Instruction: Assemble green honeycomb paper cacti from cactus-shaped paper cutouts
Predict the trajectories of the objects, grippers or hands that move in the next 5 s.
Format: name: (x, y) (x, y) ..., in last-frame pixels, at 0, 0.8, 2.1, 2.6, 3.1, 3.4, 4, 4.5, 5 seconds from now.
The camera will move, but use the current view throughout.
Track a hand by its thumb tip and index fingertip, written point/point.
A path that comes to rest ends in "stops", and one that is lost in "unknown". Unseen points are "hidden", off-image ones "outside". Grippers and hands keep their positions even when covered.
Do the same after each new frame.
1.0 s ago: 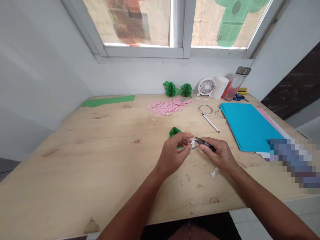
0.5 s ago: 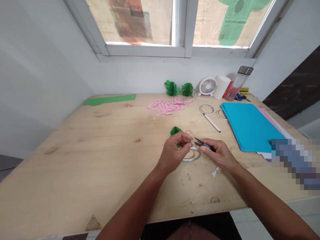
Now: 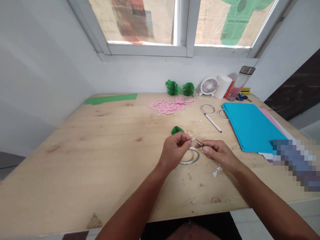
blue-handled thread snips: (202, 144) (212, 144) (217, 141) (211, 146) (208, 150) (208, 150) (212, 148) stops
thin white tape roll: (189, 156) (198, 161) (203, 161) (202, 164) (203, 166) (205, 167) stops
left hand: (193, 143)/(192, 143) (204, 147)/(196, 147) (205, 148)/(200, 151) (201, 145)/(199, 148) (201, 151)/(198, 154) (201, 154)/(197, 157) (203, 152)/(200, 155) (202, 147)/(198, 150) (204, 150)/(201, 152)
right hand: (201, 148)/(195, 151) (201, 148)/(199, 148) (206, 146)/(208, 145) (199, 154)/(201, 154) (197, 158)/(198, 160) (199, 160)/(199, 161) (204, 159)/(203, 158) (204, 153)/(201, 154) (203, 157)/(203, 157)

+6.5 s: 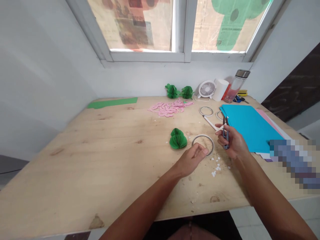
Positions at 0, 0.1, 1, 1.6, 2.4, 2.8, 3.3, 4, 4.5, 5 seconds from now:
blue-handled thread snips: (226, 131) (228, 130) (233, 130) (220, 130) (221, 131) (220, 131) (224, 130) (209, 137) (208, 140) (207, 141)
thin white tape roll: (202, 145) (213, 146) stops
left hand: (208, 151)/(206, 155) (211, 153)/(208, 156) (225, 151)/(217, 152) (198, 149)/(198, 152) (194, 148)/(192, 151) (195, 150)/(193, 151) (194, 149)/(193, 152) (193, 150)/(193, 152) (193, 150)/(193, 152) (185, 143)/(187, 147)
right hand: (223, 126)/(217, 125) (226, 126)/(221, 124) (226, 125)/(223, 122) (218, 133)/(218, 128) (218, 134)/(218, 129) (218, 134)/(217, 129) (218, 127)/(214, 128) (210, 140)/(206, 136) (206, 143)/(205, 139) (208, 142)/(208, 135)

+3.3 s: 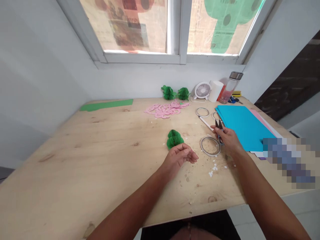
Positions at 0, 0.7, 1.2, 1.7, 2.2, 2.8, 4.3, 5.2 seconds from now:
blue-handled thread snips: (219, 130) (206, 138) (205, 141) (204, 141) (207, 144) (210, 148) stops
left hand: (191, 151)/(190, 153) (191, 151)/(190, 153) (190, 151)/(190, 153) (182, 145)/(184, 148) (156, 131)/(161, 135) (161, 133)/(163, 135) (173, 137)/(172, 138) (175, 142)/(178, 144)
right hand: (214, 127)/(211, 128) (206, 140)/(203, 137) (203, 144)/(201, 139) (204, 142)/(204, 136) (187, 144)/(185, 141) (178, 147)/(175, 138) (180, 144)/(180, 139) (182, 144)/(179, 139)

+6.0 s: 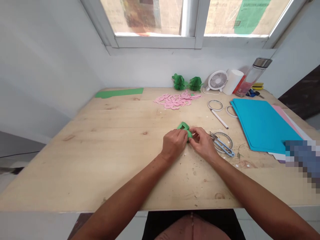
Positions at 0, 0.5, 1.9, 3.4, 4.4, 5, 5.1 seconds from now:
right hand: (191, 138)/(189, 133) (191, 138)/(189, 133) (195, 139)/(189, 139) (189, 138)/(188, 135) (188, 138)/(188, 140) stops

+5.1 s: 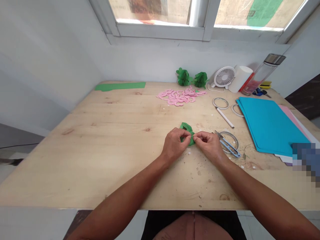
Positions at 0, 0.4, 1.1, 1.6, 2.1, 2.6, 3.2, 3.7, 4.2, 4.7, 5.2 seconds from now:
green honeycomb paper cactus: (187, 133) (188, 133) (188, 133) (188, 133) (188, 133) (187, 133) (187, 133) (187, 138) (188, 148) (187, 153) (186, 148)
left hand: (188, 137)/(191, 139) (188, 137)/(191, 139) (188, 137)/(192, 138) (188, 137)/(191, 139) (189, 137)/(191, 139) (188, 138)/(191, 139) (188, 138)/(191, 140) (186, 134)/(190, 129) (189, 143)/(194, 141) (192, 145)/(191, 145) (189, 139)/(187, 140)
right hand: (193, 139)/(192, 141) (193, 138)/(192, 141) (193, 136)/(194, 139) (193, 136)/(193, 138) (193, 137)/(193, 140) (192, 138)/(193, 140) (192, 138)/(192, 140) (192, 137)/(192, 140) (194, 141)/(195, 144) (194, 144)/(194, 147) (195, 141)/(192, 143)

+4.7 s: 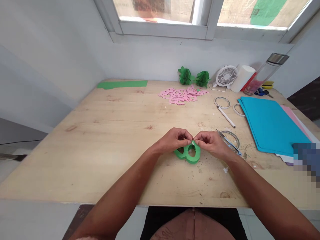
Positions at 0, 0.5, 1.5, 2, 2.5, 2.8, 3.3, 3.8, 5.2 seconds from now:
left hand: (193, 143)/(192, 143) (190, 137)/(189, 138) (189, 142)/(191, 141) (191, 141)/(190, 140) (192, 141)/(192, 142) (191, 141)/(192, 141) (190, 141)/(192, 141) (189, 141)/(193, 143) (191, 139)/(191, 142)
right hand: (195, 142)/(195, 145) (196, 139)/(194, 141) (197, 139)/(195, 139) (197, 139)/(195, 139) (196, 139)/(195, 139) (197, 137)/(196, 138) (195, 139)/(194, 141) stops

